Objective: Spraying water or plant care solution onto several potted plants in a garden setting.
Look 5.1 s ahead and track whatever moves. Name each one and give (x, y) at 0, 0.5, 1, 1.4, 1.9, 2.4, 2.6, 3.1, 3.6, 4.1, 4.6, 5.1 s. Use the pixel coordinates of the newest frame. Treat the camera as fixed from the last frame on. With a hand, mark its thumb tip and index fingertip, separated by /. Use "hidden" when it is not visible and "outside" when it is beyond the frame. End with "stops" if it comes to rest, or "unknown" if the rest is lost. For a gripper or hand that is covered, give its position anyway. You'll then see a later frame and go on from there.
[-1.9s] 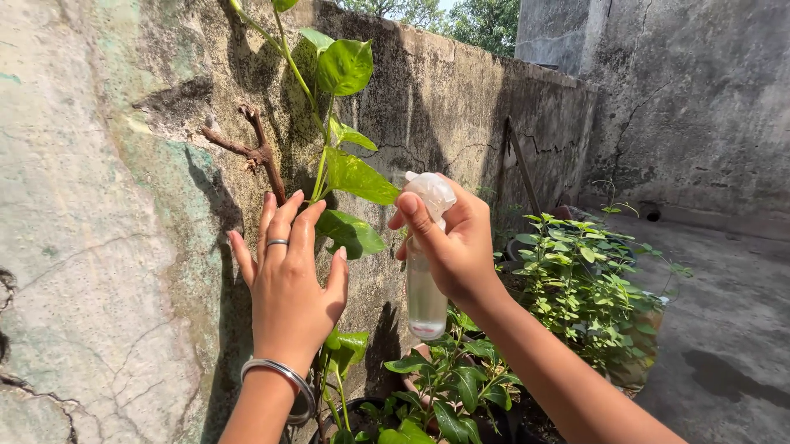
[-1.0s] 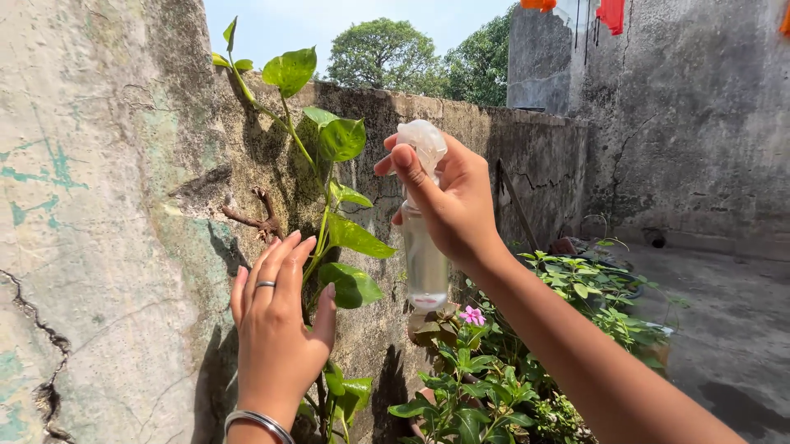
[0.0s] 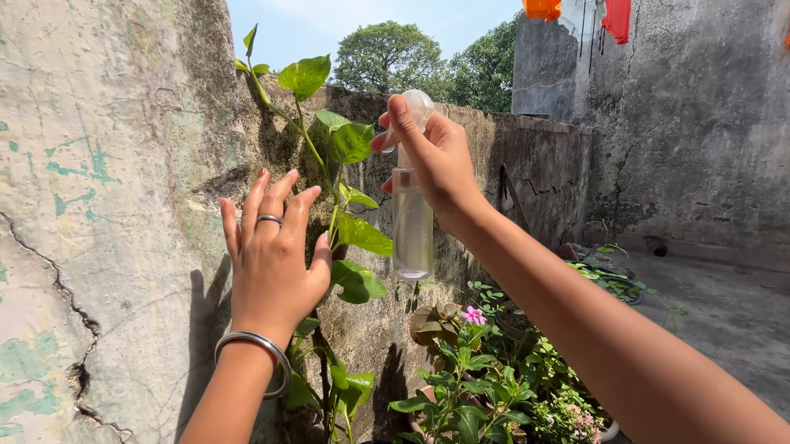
clear plastic spray bottle: (412, 191) (378, 177) (348, 155) (346, 130) (362, 86) (370, 58) (375, 46) (338, 15) (318, 36) (357, 47) (377, 72) (379, 108)
left hand: (321, 239)/(312, 192) (312, 225)/(290, 180) (298, 211)/(267, 176) (304, 189)/(279, 157) (291, 138)/(284, 106) (288, 126)/(286, 102) (291, 128)/(290, 107) (286, 132)/(285, 106) (285, 133)/(285, 100) (289, 133)/(288, 102) (295, 133)/(293, 104) (295, 140)/(293, 111)
right hand: (394, 97)/(385, 126) (354, 90)/(356, 125) (323, 69)/(326, 100) (340, 45)/(332, 72) outside/(330, 41) outside/(339, 30) outside outside outside outside/(330, 14) outside/(347, 45) (334, 7)/(345, 79)

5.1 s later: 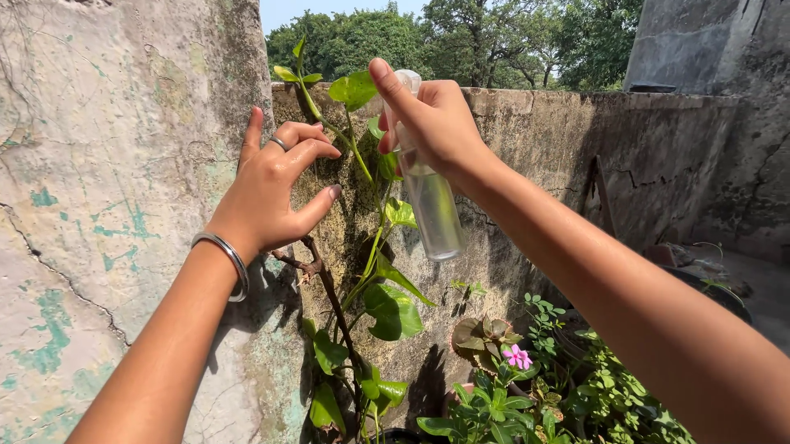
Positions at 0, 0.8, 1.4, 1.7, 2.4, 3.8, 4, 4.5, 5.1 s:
clear plastic spray bottle: (421, 173) (469, 218) (469, 264) (465, 282) (465, 338) (435, 396) (427, 407) (416, 443) outside
left hand: (334, 194)/(335, 162) (336, 187)/(334, 165) (377, 212)/(370, 192) (368, 216)/(364, 200) (388, 261)/(391, 241) (346, 383)/(339, 352) (345, 386)/(338, 355) (343, 403)/(334, 372) (342, 410)/(337, 382)
right hand: (378, 70)/(390, 134) (450, 125)/(448, 180) (442, 184)/(437, 212) (439, 200)/(437, 231) (435, 266)/(433, 288) (398, 330)/(410, 352) (396, 342)/(402, 355) (374, 379)/(390, 400) (365, 405)/(377, 417)

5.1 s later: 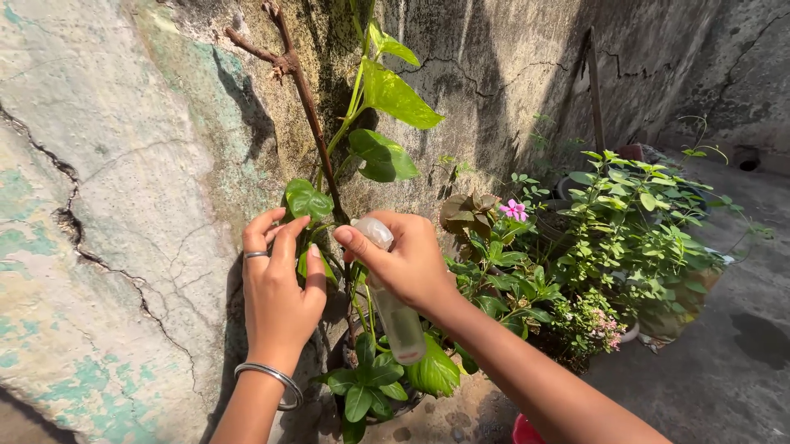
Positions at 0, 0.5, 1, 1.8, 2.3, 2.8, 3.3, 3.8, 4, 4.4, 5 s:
clear plastic spray bottle: (389, 296) (438, 302) (474, 312) (463, 304) (480, 310) (459, 318) (434, 328) (443, 326) (434, 310) (414, 307) (406, 299)
left hand: (313, 251)/(305, 220) (360, 270)/(352, 231) (466, 338)/(450, 307) (392, 287)/(389, 268) (365, 287)/(367, 282) (346, 290)/(348, 279) (346, 332)/(340, 325) (335, 293)/(317, 302) (344, 271)/(331, 295) (323, 293)/(324, 310) (334, 280)/(324, 296)
right hand: (340, 233)/(355, 254) (414, 221)/(406, 244) (473, 226)/(451, 249) (457, 252)/(434, 259) (453, 259)/(454, 286) (425, 277)/(425, 293) (396, 311)/(403, 301) (408, 290)/(416, 293) (400, 274)/(403, 270) (376, 289)/(384, 279) (379, 272)/(385, 263)

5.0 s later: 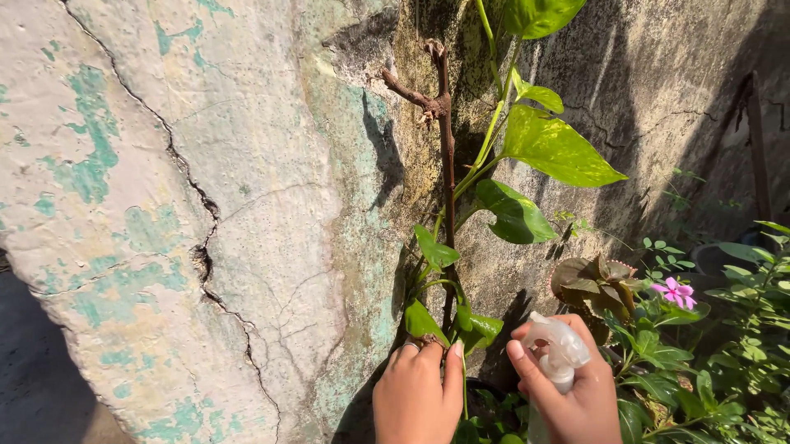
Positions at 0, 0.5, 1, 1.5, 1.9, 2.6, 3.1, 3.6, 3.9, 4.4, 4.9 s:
clear plastic spray bottle: (552, 395) (551, 405) (570, 417) outside (581, 437) (564, 442) (559, 434) (557, 431) (572, 428) stops
left hand: (457, 347)/(440, 362) (452, 354)/(441, 361) (462, 357)/(451, 366) (478, 389)/(461, 388) (475, 394)/(458, 393) (481, 403)/(465, 395) (470, 394)/(457, 384) (471, 388)/(458, 373) (468, 385)/(456, 380) (462, 380)/(449, 381) (463, 383)/(450, 379)
right hand: (515, 349)/(522, 338) (503, 353)/(522, 357) (555, 343)/(528, 351) (560, 358)/(547, 398) (556, 350)/(538, 398) (532, 360)/(533, 410) (531, 349)/(522, 385) (522, 349)/(522, 394) (540, 343)/(534, 387) (529, 357)/(542, 397) (521, 366)/(539, 391)

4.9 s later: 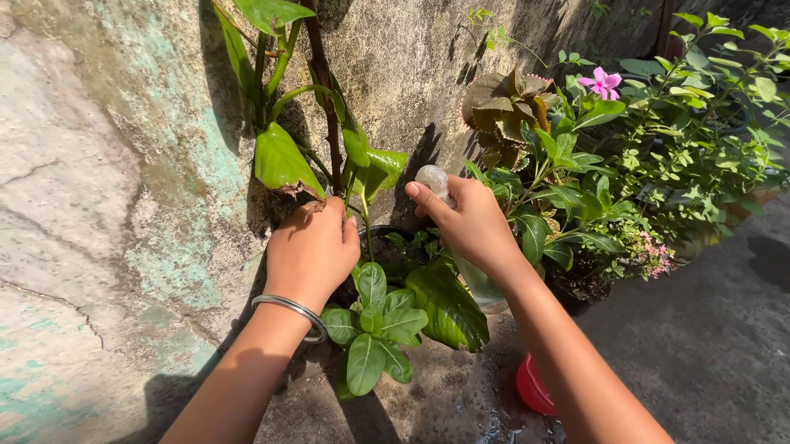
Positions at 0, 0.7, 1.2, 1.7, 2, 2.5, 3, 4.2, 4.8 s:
clear plastic spray bottle: (463, 244) (457, 249) (452, 251) (441, 263) (443, 258) (443, 255) (440, 253) (450, 255) (442, 258)
left hand: (350, 221)/(337, 220) (346, 221)/(334, 218) (345, 222)/(334, 219) (344, 223)/(333, 220) (343, 223)/(333, 220) (343, 224)/(333, 219) (343, 223)/(335, 218) (340, 225)/(333, 220) (329, 236)/(329, 216)
right hand: (411, 189)/(433, 215) (404, 193)/(429, 230) (397, 195)/(434, 229) (378, 217)/(419, 245) (383, 210)/(420, 240) (383, 209)/(418, 239) (380, 203)/(404, 232) (388, 208)/(427, 238) (376, 215)/(412, 246)

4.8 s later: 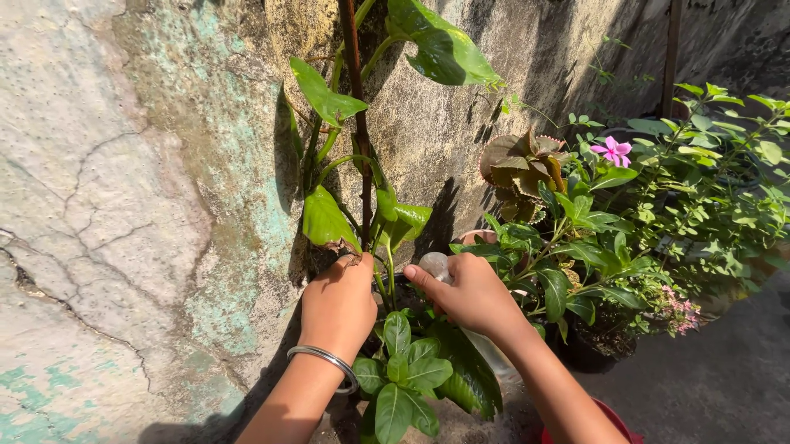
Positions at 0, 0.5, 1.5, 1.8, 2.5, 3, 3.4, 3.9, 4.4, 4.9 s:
clear plastic spray bottle: (470, 316) (478, 309) (588, 342) (547, 399) (504, 417) (520, 440) outside outside outside outside
left hand: (361, 290)/(361, 272) (362, 288)/(363, 271) (438, 341)/(443, 337) (420, 346)/(428, 322) (442, 344)/(436, 326) outside (419, 409)/(472, 381) (438, 393)/(468, 345) (407, 366)/(432, 340) (387, 346)/(421, 340)
right hand: (407, 273)/(440, 302) (419, 267)/(457, 292) (579, 276)/(548, 267) (541, 333)/(501, 337) (494, 360)/(473, 373) (516, 369)/(489, 359) (526, 381)/(495, 396) (518, 398)/(486, 403) (506, 397)/(474, 403) (459, 411)/(450, 406)

